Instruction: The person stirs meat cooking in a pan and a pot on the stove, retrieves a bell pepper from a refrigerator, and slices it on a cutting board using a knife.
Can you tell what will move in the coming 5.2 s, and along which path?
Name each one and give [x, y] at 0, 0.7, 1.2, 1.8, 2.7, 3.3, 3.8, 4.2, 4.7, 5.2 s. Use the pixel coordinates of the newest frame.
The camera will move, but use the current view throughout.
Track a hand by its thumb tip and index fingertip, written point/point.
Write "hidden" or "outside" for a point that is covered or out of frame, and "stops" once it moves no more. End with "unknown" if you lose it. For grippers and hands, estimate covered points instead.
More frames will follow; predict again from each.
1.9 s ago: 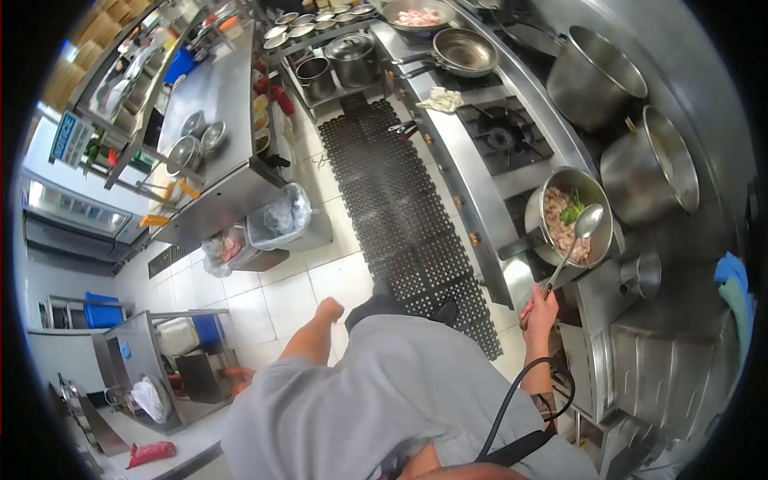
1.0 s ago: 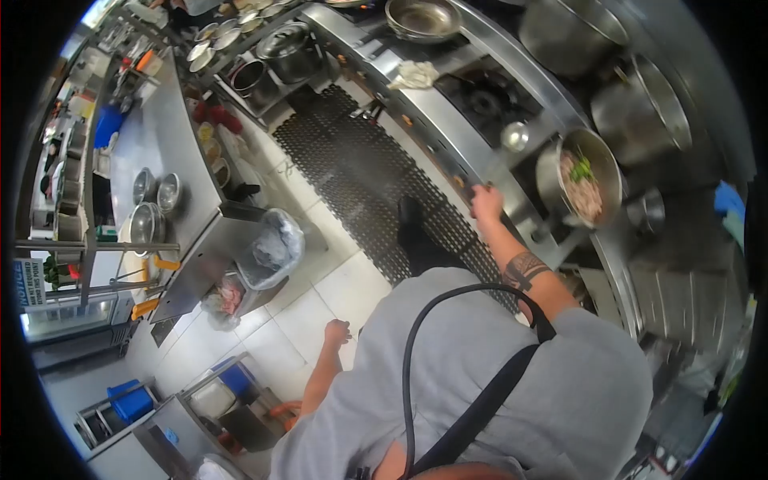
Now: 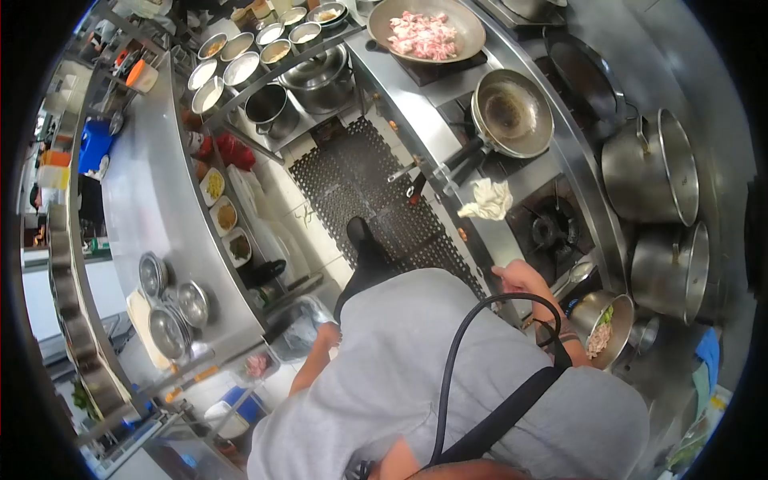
metal tongs: hidden hidden hidden hidden hidden hidden hidden [344, 27] [433, 37] [432, 28]
left hand: [338, 333]/[337, 330] [289, 174]/[290, 179] [276, 136]/[278, 140] [187, 178]/[190, 178] [167, 210]/[167, 207] [170, 374]/[173, 379] [164, 164]/[163, 148] [280, 68]/[285, 57] [378, 50]/[380, 40] [378, 45]/[381, 36]
right hand: [495, 271]/[506, 288] [385, 137]/[404, 149] [318, 69]/[336, 73] [224, 129]/[232, 122] [219, 155]/[225, 150] [203, 156]/[210, 151] [178, 126]/[186, 146] [339, 43]/[347, 42] [447, 42]/[451, 42] [447, 34]/[449, 37]

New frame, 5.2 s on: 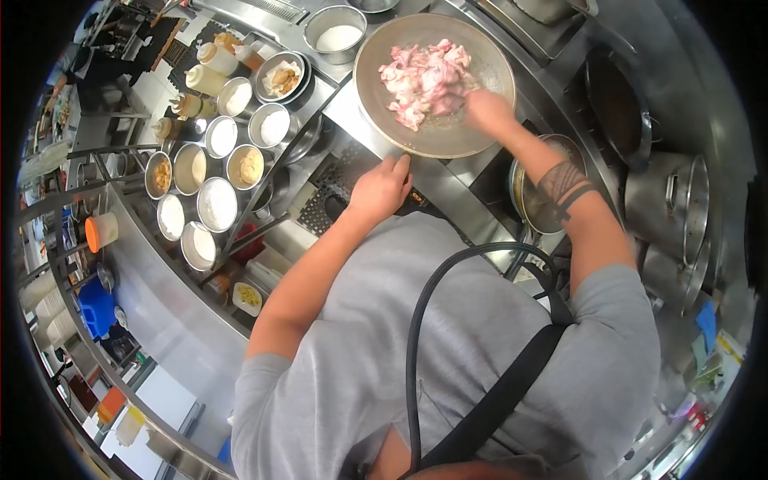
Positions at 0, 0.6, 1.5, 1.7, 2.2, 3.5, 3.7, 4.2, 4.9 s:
metal tongs: [454, 95] [444, 64] [462, 52] [477, 61] [464, 58] [424, 92] [440, 68] [436, 109] [441, 69]
right hand: [478, 107]/[479, 108] [463, 73]/[464, 76] [479, 66]/[488, 64] [491, 65]/[500, 62] [477, 72]/[482, 69] [438, 93]/[440, 97] [462, 73]/[464, 78] [455, 112]/[465, 109] [458, 83]/[461, 81]

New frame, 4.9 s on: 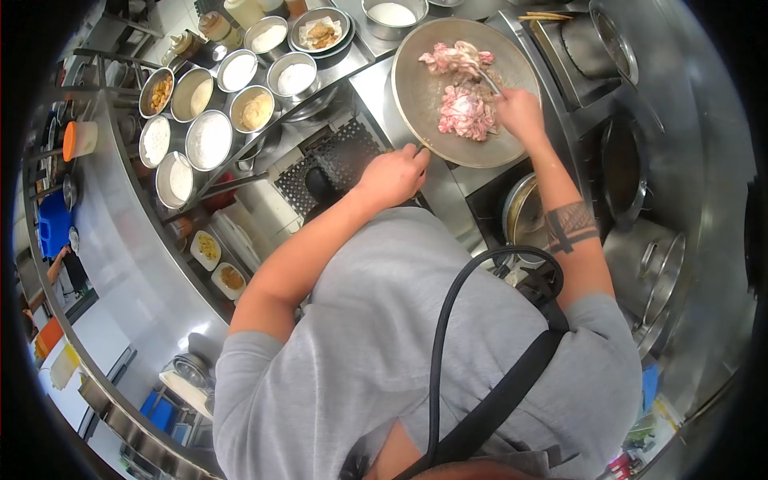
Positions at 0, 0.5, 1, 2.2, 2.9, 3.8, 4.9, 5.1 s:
metal tongs: [487, 80] [491, 106] [458, 90] [463, 105] [474, 66] [486, 133] [505, 134] [494, 119]
right hand: [499, 99]/[501, 99] [501, 114]/[512, 124] [472, 99]/[480, 105] [476, 114]/[479, 109] [484, 59]/[488, 55] [496, 147]/[497, 148] [522, 142]/[522, 141] [508, 135]/[508, 134]

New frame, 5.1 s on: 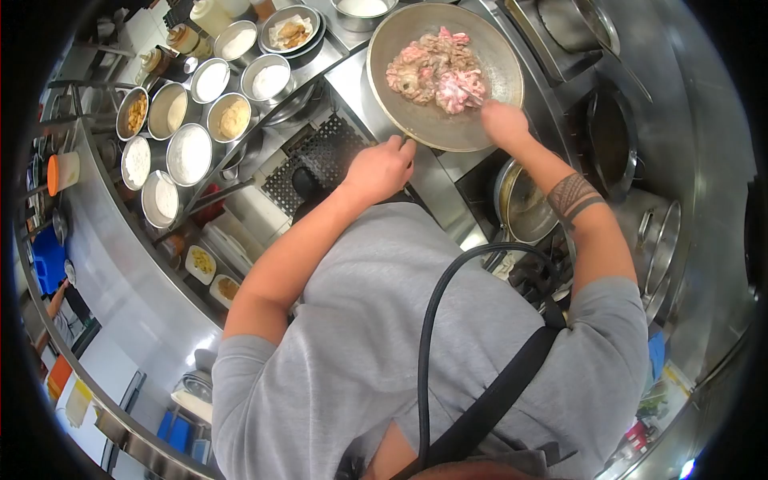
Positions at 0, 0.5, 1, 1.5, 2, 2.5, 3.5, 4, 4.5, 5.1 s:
metal tongs: [476, 101] [487, 95] [475, 103] [470, 100] [472, 103] [486, 116] [472, 105] [498, 136] [469, 110] [480, 71]
left hand: [409, 166]/[408, 149] [408, 167]/[405, 152] [408, 166]/[406, 150] [409, 166]/[407, 152] [400, 177]/[397, 152] [379, 190]/[374, 178] [394, 193]/[386, 183] [317, 230]/[313, 226] [289, 234]/[280, 230] [287, 235]/[284, 238]
right hand: [491, 116]/[492, 115] [502, 100]/[511, 108] [484, 113]/[493, 109] [487, 107]/[490, 106] [485, 115]/[494, 111] [492, 134]/[504, 122] [476, 124]/[486, 121] [505, 156]/[522, 141] [476, 119]/[485, 120] [496, 80]/[498, 79]

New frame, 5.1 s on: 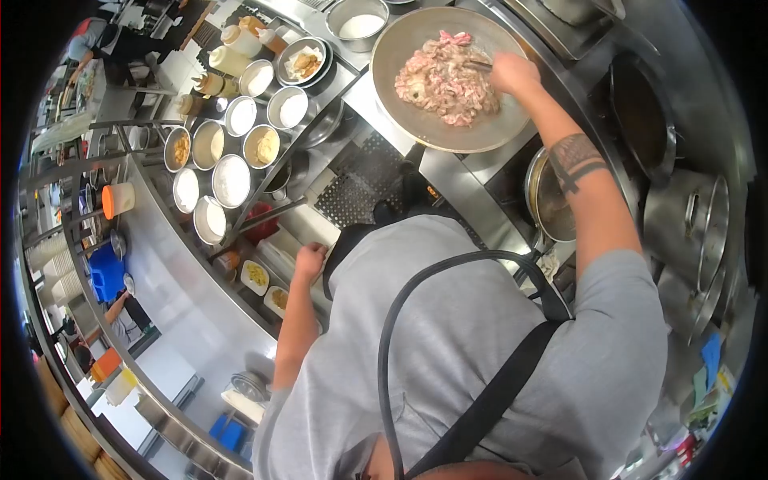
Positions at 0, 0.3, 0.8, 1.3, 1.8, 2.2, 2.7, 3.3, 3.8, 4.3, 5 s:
metal tongs: [481, 66] [462, 33] [470, 56] [492, 58] [469, 30] [459, 18] [417, 66] [307, 405] [356, 456] outside [301, 472]
left hand: [325, 247]/[324, 250] [332, 260]/[329, 260] [339, 304]/[337, 303] [368, 339]/[367, 339] [343, 294]/[340, 292] [350, 308]/[347, 307] [356, 323]/[358, 318] [353, 476]/[352, 474] outside outside outside
right hand: [498, 72]/[501, 71] [482, 43]/[483, 38] [483, 66]/[485, 57] [510, 69]/[515, 61] [492, 32]/[494, 31] [476, 41]/[478, 38] [434, 85]/[440, 81] [313, 406]/[317, 399] [359, 456]/[353, 448] outside [305, 471]/[301, 468]

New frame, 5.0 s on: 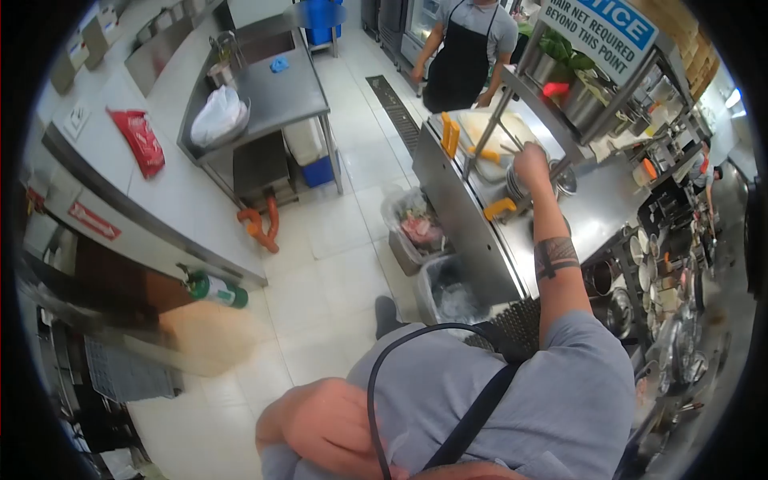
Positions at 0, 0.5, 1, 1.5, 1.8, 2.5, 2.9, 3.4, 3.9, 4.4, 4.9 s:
left hand: [382, 459]/[375, 458] [337, 287]/[329, 290] [223, 336]/[226, 336] outside outside outside outside outside outside outside outside
right hand: [519, 152]/[523, 152] [519, 148]/[526, 138] [426, 401]/[436, 397] outside outside outside [289, 453]/[285, 442] outside outside outside outside

